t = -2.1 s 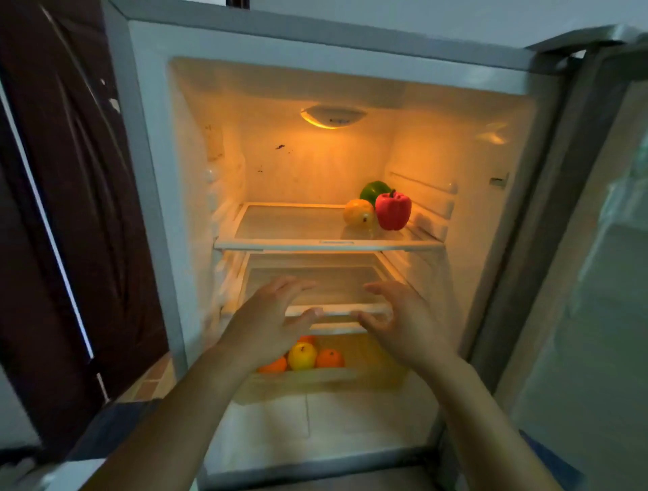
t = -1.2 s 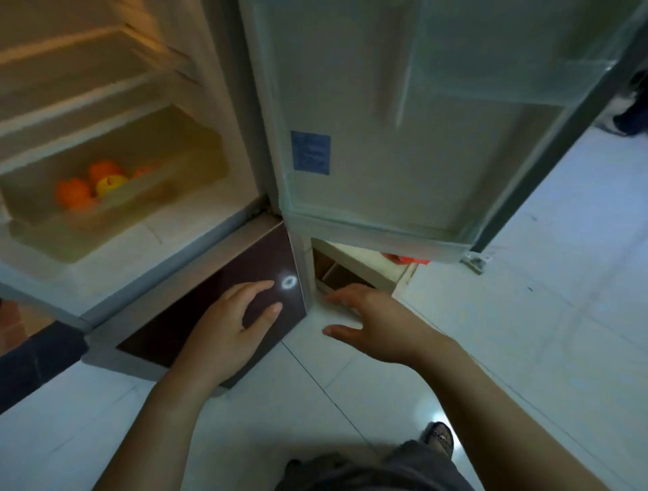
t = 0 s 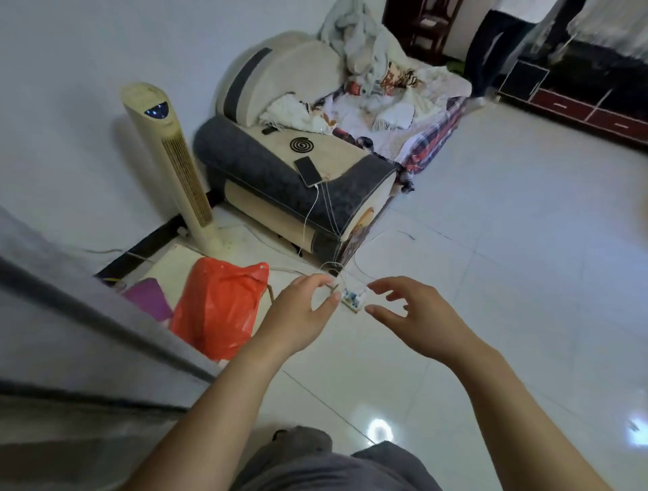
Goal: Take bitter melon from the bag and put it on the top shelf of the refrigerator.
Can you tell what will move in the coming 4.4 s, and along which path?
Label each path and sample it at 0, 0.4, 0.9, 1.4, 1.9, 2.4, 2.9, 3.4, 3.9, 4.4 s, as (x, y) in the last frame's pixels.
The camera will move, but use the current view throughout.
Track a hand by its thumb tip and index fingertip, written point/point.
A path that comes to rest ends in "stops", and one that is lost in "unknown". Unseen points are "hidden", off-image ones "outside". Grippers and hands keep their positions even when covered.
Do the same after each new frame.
red plastic bag: (218, 306) (218, 306) (218, 306) (225, 293) (212, 275) (181, 155) (156, 119) (122, 85) (83, 38) (160, 82)
left hand: (339, 290)/(335, 275) (282, 245)/(275, 238) (215, 244)/(204, 249) (201, 284)/(187, 290) (195, 266)/(176, 272) (153, 152)/(124, 156) (125, 142)/(119, 161) (114, 114)/(103, 130) (81, 77)/(73, 92) (159, 102)/(113, 76)
right hand: (365, 304)/(365, 285) (296, 238)/(292, 230) (248, 224)/(239, 222) (234, 250)/(227, 247) (217, 233)/(208, 228) (196, 124)/(181, 109) (218, 123)/(200, 107) (210, 119)/(196, 89) (189, 87)/(174, 58) (176, 37)/(153, 12)

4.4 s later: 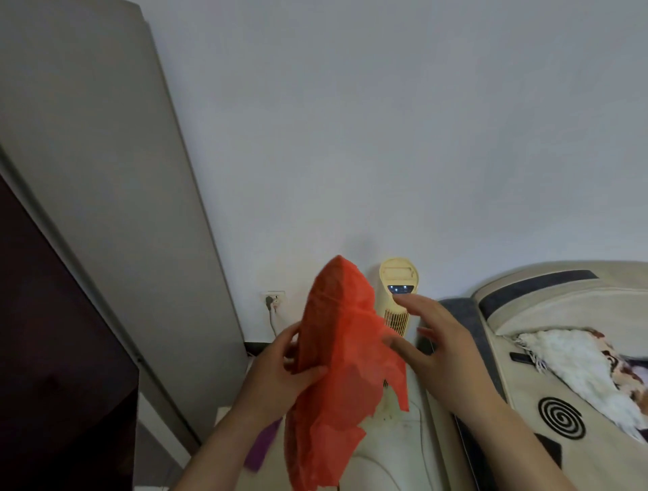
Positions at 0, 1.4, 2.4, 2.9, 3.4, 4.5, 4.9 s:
red plastic bag: (339, 364) (340, 399) (298, 433) (291, 468) (299, 476) (298, 469) (296, 471)
left hand: (330, 372)/(315, 322) (319, 359)/(317, 344) (271, 446)/(272, 443) (265, 489)/(242, 472) outside outside/(332, 476) outside/(330, 475)
right hand: (386, 340)/(389, 296) (366, 411)/(359, 349) (339, 488)/(337, 453) outside/(325, 482) outside outside/(350, 483) outside

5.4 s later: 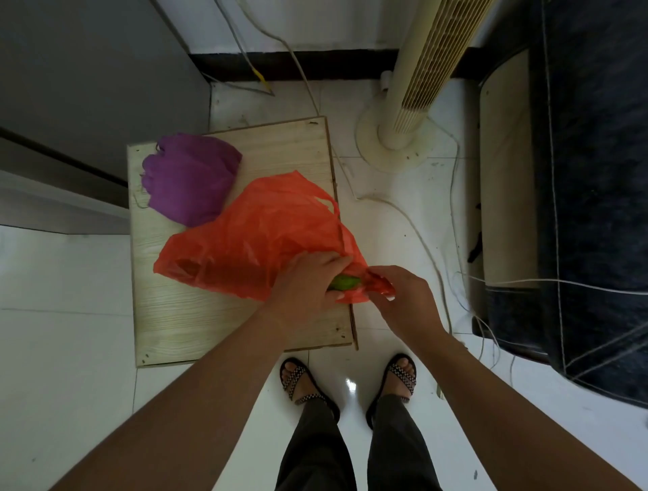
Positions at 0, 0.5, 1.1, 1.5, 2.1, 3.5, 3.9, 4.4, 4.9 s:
red plastic bag: (265, 238) (247, 242) (278, 313) (279, 375) (315, 348) (243, 317) (168, 252) (164, 293) (164, 293)
green bitter melon: (344, 282) (331, 252) (212, 329) hidden hidden hidden hidden hidden hidden
left hand: (348, 290)/(353, 252) (358, 272)/(338, 206) (254, 374)/(218, 278) unknown
right hand: (365, 292)/(367, 271) (364, 238)/(383, 196) (326, 308)/(310, 218) unknown

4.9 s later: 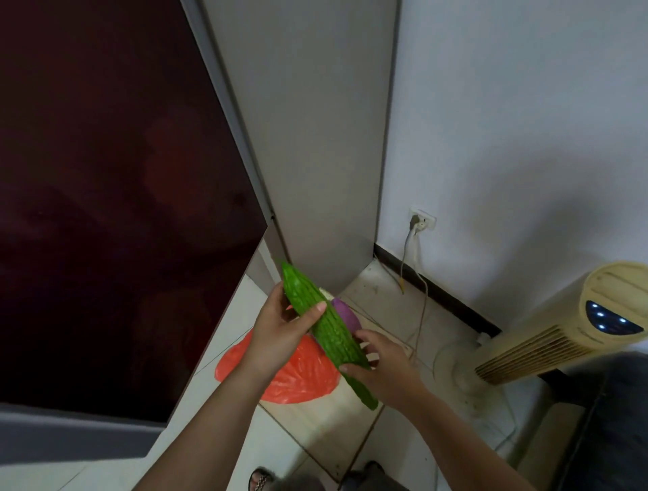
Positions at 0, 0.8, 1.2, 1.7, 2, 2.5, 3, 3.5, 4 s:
green bitter melon: (329, 332) outside outside outside outside outside (34, 129) (129, 23) outside
left hand: (323, 305)/(313, 286) outside/(95, 482) outside outside outside outside (24, 124)/(30, 112) (118, 13)/(117, 5) outside
right hand: (341, 365)/(349, 332) outside outside outside outside outside (27, 153)/(19, 127) (126, 76)/(123, 39) outside

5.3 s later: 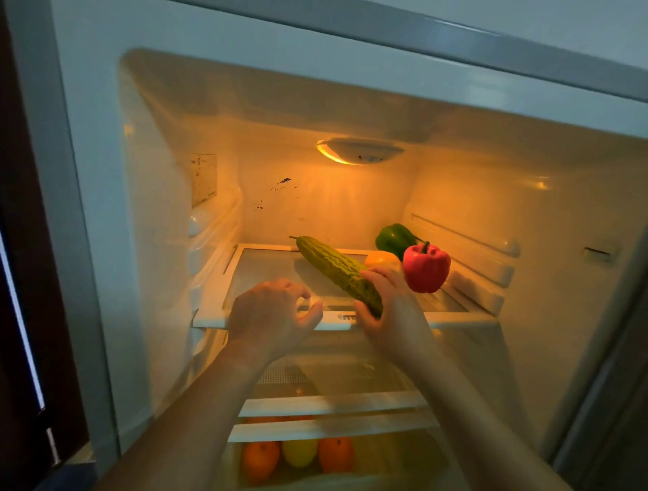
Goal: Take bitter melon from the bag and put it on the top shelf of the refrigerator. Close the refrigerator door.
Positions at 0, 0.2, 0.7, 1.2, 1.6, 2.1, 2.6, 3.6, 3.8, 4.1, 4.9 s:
green bitter melon: (342, 271) (338, 271) (329, 262) (331, 266) (326, 263) stops
maroon upper refrigerator door: (620, 435) (620, 435) (620, 435) (620, 435) (620, 435) (620, 435) (620, 435) outside outside outside outside
left hand: (323, 297)/(311, 292) (323, 297)/(310, 292) (320, 297)/(309, 292) (316, 299)/(306, 299) (322, 330)/(308, 317) outside unknown
right hand: (353, 301)/(358, 267) (356, 303)/(356, 275) (337, 286)/(343, 259) (347, 296)/(353, 272) (379, 338)/(388, 309) outside unknown

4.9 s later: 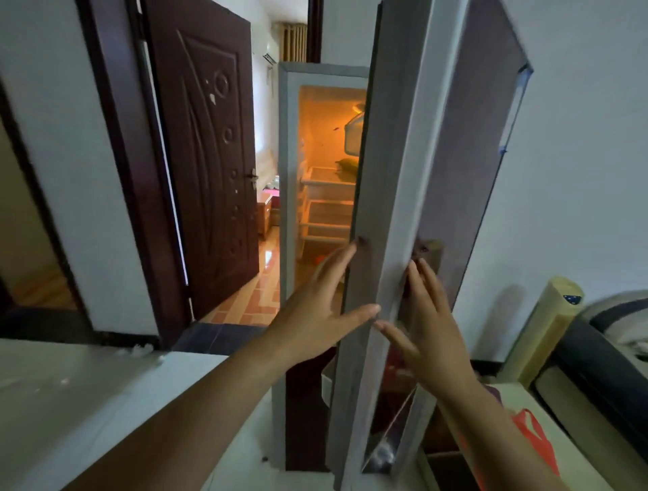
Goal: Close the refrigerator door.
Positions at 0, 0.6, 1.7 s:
maroon upper refrigerator door: (425, 233) (386, 199) (392, 205)
left hand: (378, 306)/(359, 236) (278, 239)/(266, 201) (311, 228)/(315, 187)
right hand: (376, 323)/(412, 258) (329, 252)/(340, 214) (345, 233)/(356, 193)

